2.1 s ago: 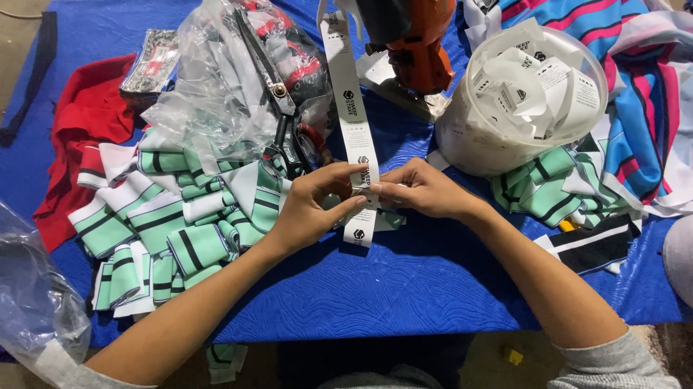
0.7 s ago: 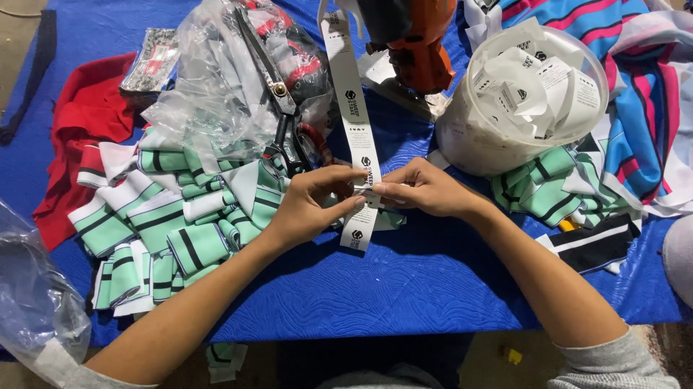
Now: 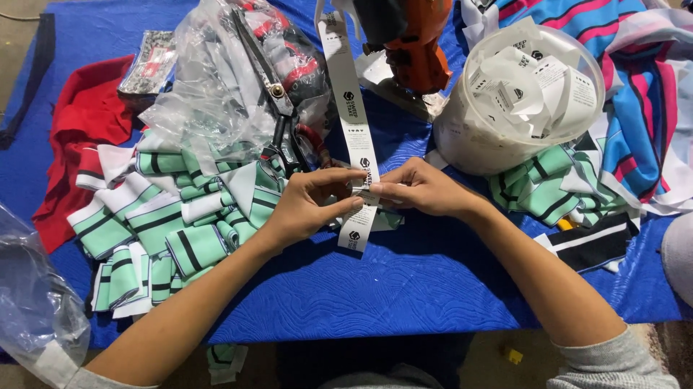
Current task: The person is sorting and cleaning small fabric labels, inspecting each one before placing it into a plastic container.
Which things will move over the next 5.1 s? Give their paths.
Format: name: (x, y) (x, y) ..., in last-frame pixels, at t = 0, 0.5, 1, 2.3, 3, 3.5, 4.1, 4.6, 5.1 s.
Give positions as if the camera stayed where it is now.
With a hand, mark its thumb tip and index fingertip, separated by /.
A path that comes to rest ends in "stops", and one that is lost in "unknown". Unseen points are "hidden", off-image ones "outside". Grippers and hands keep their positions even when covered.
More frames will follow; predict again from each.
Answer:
long white printed label strip: (354, 130) (354, 129) (348, 113) (347, 95) stops
thread snips with white-wrapped handle: (377, 190) (377, 190) (379, 189) hidden (446, 163) stops
white printed label piece: hidden hidden (355, 218) (504, 111) (530, 92) (529, 78) (524, 99) stops
left hand: (361, 204)/(366, 168) (361, 206)/(366, 169) (361, 199)/(359, 158) (490, 144)/(490, 117) (527, 94)/(475, 128) (525, 101)/(489, 120) (351, 130)/(347, 156) (365, 155)/(383, 220) (404, 146)/(390, 219)
right hand: (375, 192)/(377, 212) (376, 192)/(368, 205) (374, 188)/(362, 193) (523, 100)/(523, 100) (574, 85)/(553, 84) (545, 90)/(523, 134) (438, 170)/(423, 184) (403, 155)/(362, 138) (381, 121)/(355, 160)

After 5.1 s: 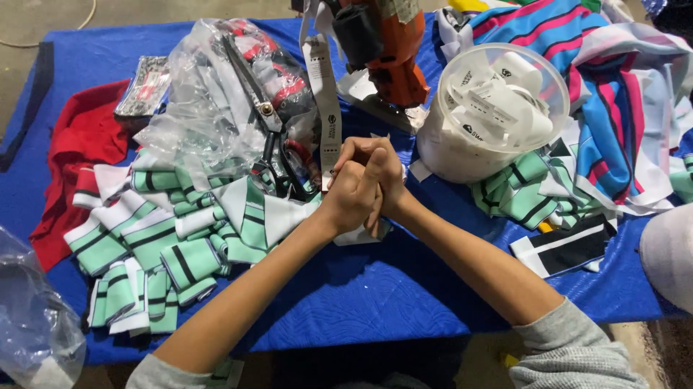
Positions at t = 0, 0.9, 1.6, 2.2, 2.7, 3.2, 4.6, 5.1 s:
long white printed label strip: (328, 108) (328, 108) (330, 106) (357, 123) (348, 135) (344, 138) (355, 153) (358, 163)
thread snips with white-wrapped handle: (415, 172) (415, 172) (410, 164) (407, 158) (395, 168) (383, 190) (397, 157) (408, 159)
left hand: (382, 157)/(374, 226) (353, 169)/(378, 140) (351, 174)/(337, 157) (402, 218)/(390, 198) (353, 163)/(328, 132) (349, 159)/(340, 139) (374, 201)/(379, 174) (371, 199)/(351, 148)
right hand: (362, 134)/(339, 172) (393, 131)/(376, 109) (377, 145)/(383, 146) (377, 150)/(392, 171) (364, 176)/(368, 181) (359, 205)/(366, 204) (406, 140)/(381, 139) (382, 158)/(370, 158)

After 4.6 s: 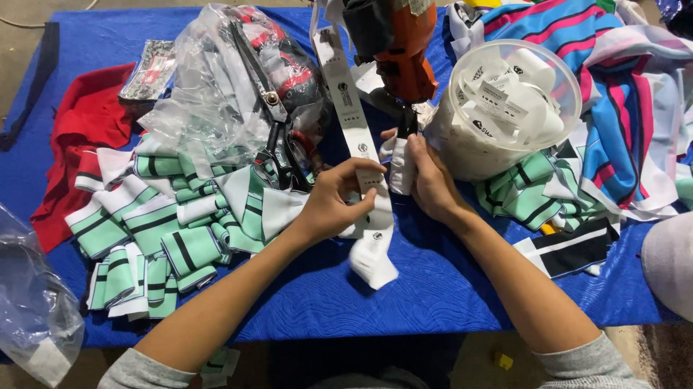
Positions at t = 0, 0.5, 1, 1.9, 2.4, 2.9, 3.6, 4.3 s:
long white printed label strip: (361, 146) (363, 157) (364, 155) (338, 160) (353, 144) (362, 167) (349, 162) (348, 166)
thread snips with white-wrapped handle: (404, 151) (414, 153) (412, 155) (383, 187) (409, 153) (409, 159) (403, 156) (398, 177)
left hand: (377, 195)/(384, 169) (374, 193)/(356, 141) (361, 169)/(347, 138) (330, 139)/(337, 115) (354, 163)/(366, 160) (360, 168)/(362, 154) (341, 165)/(357, 151) (358, 174)/(362, 140)
right hand: (412, 135)/(386, 133) (387, 152)/(375, 152) (390, 149)/(374, 144) (362, 199)/(383, 221) (392, 151)/(376, 155) (390, 152)/(390, 178) (394, 139)/(375, 153) (389, 159)/(392, 197)

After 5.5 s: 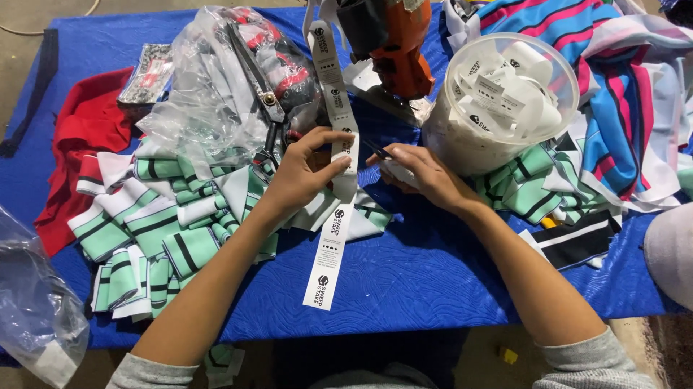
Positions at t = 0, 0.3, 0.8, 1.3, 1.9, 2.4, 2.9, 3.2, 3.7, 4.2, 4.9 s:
long white printed label strip: (344, 162) (349, 162) (356, 165) (356, 162) (356, 163) (358, 163) (358, 163) (359, 162) (361, 161) (361, 160) (338, 93)
thread snips with white-wrapped handle: (390, 163) (393, 168) (384, 176) (382, 175) (381, 176) (382, 176) (380, 176) (377, 176) (374, 178) (375, 178) (411, 132)
left hand: (351, 160)/(354, 135) (353, 169)/(358, 135) (359, 189)/(369, 149) (360, 190)/(369, 148) (360, 188)/(368, 147) (360, 189)/(368, 148) (357, 187)/(365, 146) (358, 187)/(366, 145) (359, 190)/(368, 147) (360, 194)/(367, 147) (363, 182)/(357, 124)
right hand: (392, 147)/(374, 166) (386, 162)/(382, 181) (368, 173)/(380, 197) (370, 176)/(368, 194) (367, 175)/(373, 198) (367, 176)/(369, 196) (367, 175)/(372, 197) (365, 173)/(371, 198) (363, 172)/(356, 185) (364, 172)/(362, 188) (409, 131)/(384, 123)

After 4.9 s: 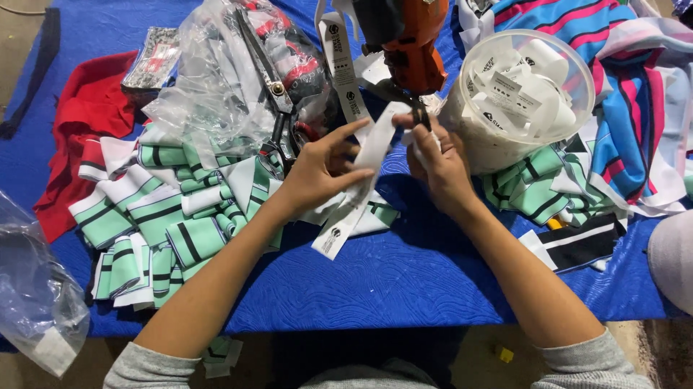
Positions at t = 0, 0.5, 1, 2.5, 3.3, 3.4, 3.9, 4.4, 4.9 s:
long white printed label strip: (344, 81) (344, 81) (344, 81) (344, 81) (346, 86) (348, 96) (367, 110) (344, 126) (357, 138)
thread snips with white-wrapped handle: (422, 128) (409, 147) (390, 163) hidden (398, 145) (400, 147) (416, 148) (410, 144) (399, 159)
white printed label piece: (361, 182) (346, 177) (351, 148) (526, 92) (504, 90) stops
left hand: (372, 177)/(368, 118) (358, 146)/(356, 139) (349, 131)/(350, 126) (580, 114)/(496, 130) (372, 180)/(374, 158) (367, 180)/(369, 164) (371, 200)/(364, 184) (353, 169)/(327, 135) (340, 161)/(342, 142)
right hand: (421, 126)/(395, 118) (388, 144)/(386, 125) (374, 170)/(361, 172) (367, 190)/(370, 162) (383, 145)/(383, 143) (383, 147)/(385, 143) (387, 156)/(396, 142) (386, 151)/(379, 132) (378, 172)/(366, 165)

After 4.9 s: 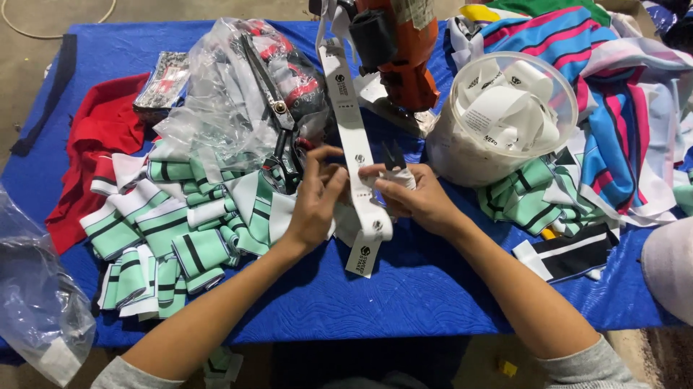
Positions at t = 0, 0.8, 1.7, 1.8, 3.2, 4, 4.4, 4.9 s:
long white printed label strip: (356, 151) (319, 151) (341, 95) stops
thread snips with white-wrapped handle: (396, 171) (405, 217) (420, 145) (414, 144) (386, 176) (384, 182) stops
white printed label piece: hidden hidden (368, 156) (363, 150) (360, 166) (366, 174) stops
left hand: (341, 173)/(342, 156) (309, 142)/(311, 124) (365, 190)/(363, 149) (362, 187)/(373, 169) (358, 185)/(356, 154) (363, 195)/(364, 158) stops
right hand: (377, 183)/(365, 177) (390, 237)/(418, 248) (398, 135)/(404, 154) (394, 139)/(400, 157) (385, 173)/(374, 183) (383, 182)/(370, 189) (381, 183)/(369, 192) (378, 182)/(371, 197)

